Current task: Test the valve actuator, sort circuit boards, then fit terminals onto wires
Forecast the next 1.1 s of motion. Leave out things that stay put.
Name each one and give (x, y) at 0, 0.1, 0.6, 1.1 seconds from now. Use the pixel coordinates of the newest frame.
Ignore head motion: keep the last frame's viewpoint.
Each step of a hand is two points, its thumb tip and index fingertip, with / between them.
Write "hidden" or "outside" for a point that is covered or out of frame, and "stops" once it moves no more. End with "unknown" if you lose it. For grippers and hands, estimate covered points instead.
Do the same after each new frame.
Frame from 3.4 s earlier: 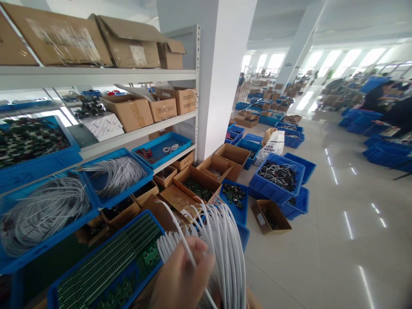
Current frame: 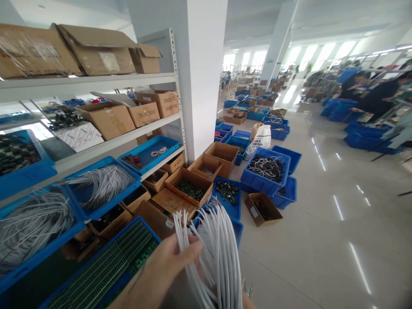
small bunch of white wires: (185, 249) (192, 251) (213, 249) (239, 272)
left hand: (203, 238)/(200, 248) (210, 244)/(206, 257) (235, 252)/(227, 248) (271, 277)/(255, 277)

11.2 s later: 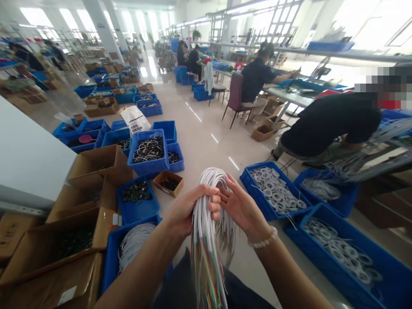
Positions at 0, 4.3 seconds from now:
large bundle of white wires: (207, 210) (304, 108)
left hand: (217, 191)/(217, 193) (302, 106)/(300, 107)
right hand: (226, 179)/(227, 173) (321, 116)/(319, 117)

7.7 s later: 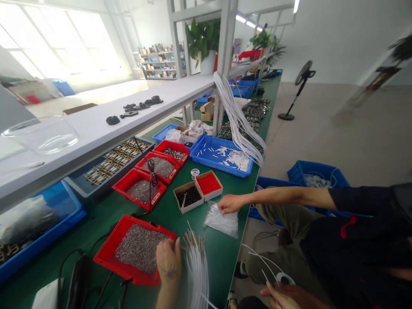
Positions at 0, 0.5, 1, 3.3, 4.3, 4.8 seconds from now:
large bundle of white wires: (197, 279) (197, 279) (197, 279) outside outside outside
single white wire: (268, 283) hidden hidden outside outside outside
cardboard box of black terminals: (188, 197) (187, 197) (171, 202) (127, 308) stops
cardboard box of red terminals: (209, 185) (209, 186) (200, 193) (161, 268) stops
red bin of small metal parts: (136, 250) (131, 241) stops
left hand: (179, 236)/(175, 238) (207, 198)/(204, 194) (195, 204)/(192, 201) outside/(184, 304) outside outside

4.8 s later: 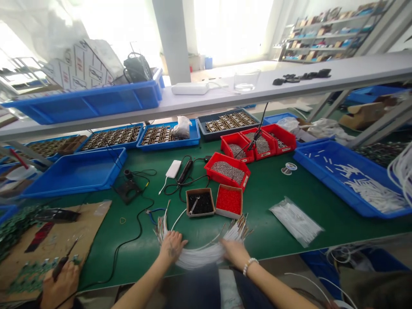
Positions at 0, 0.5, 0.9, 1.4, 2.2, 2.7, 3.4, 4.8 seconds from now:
large bundle of white wires: (200, 256) (192, 255) (192, 254) (194, 255) (190, 254) (194, 241) stops
single white wire: (177, 221) (177, 232) (191, 249) (256, 268) (256, 266) (260, 259) (270, 239) (252, 241)
left hand: (186, 239)/(183, 236) (177, 216)/(175, 213) (171, 228)/(171, 230) (181, 237)/(179, 234) (216, 250)/(215, 247) (208, 220)/(207, 216) (209, 198)/(210, 198) (203, 218)/(213, 226)
right hand: (220, 251)/(220, 242) (220, 242)/(221, 237) (216, 232)/(217, 237) (244, 229)/(244, 230) (248, 223)/(246, 228) unknown

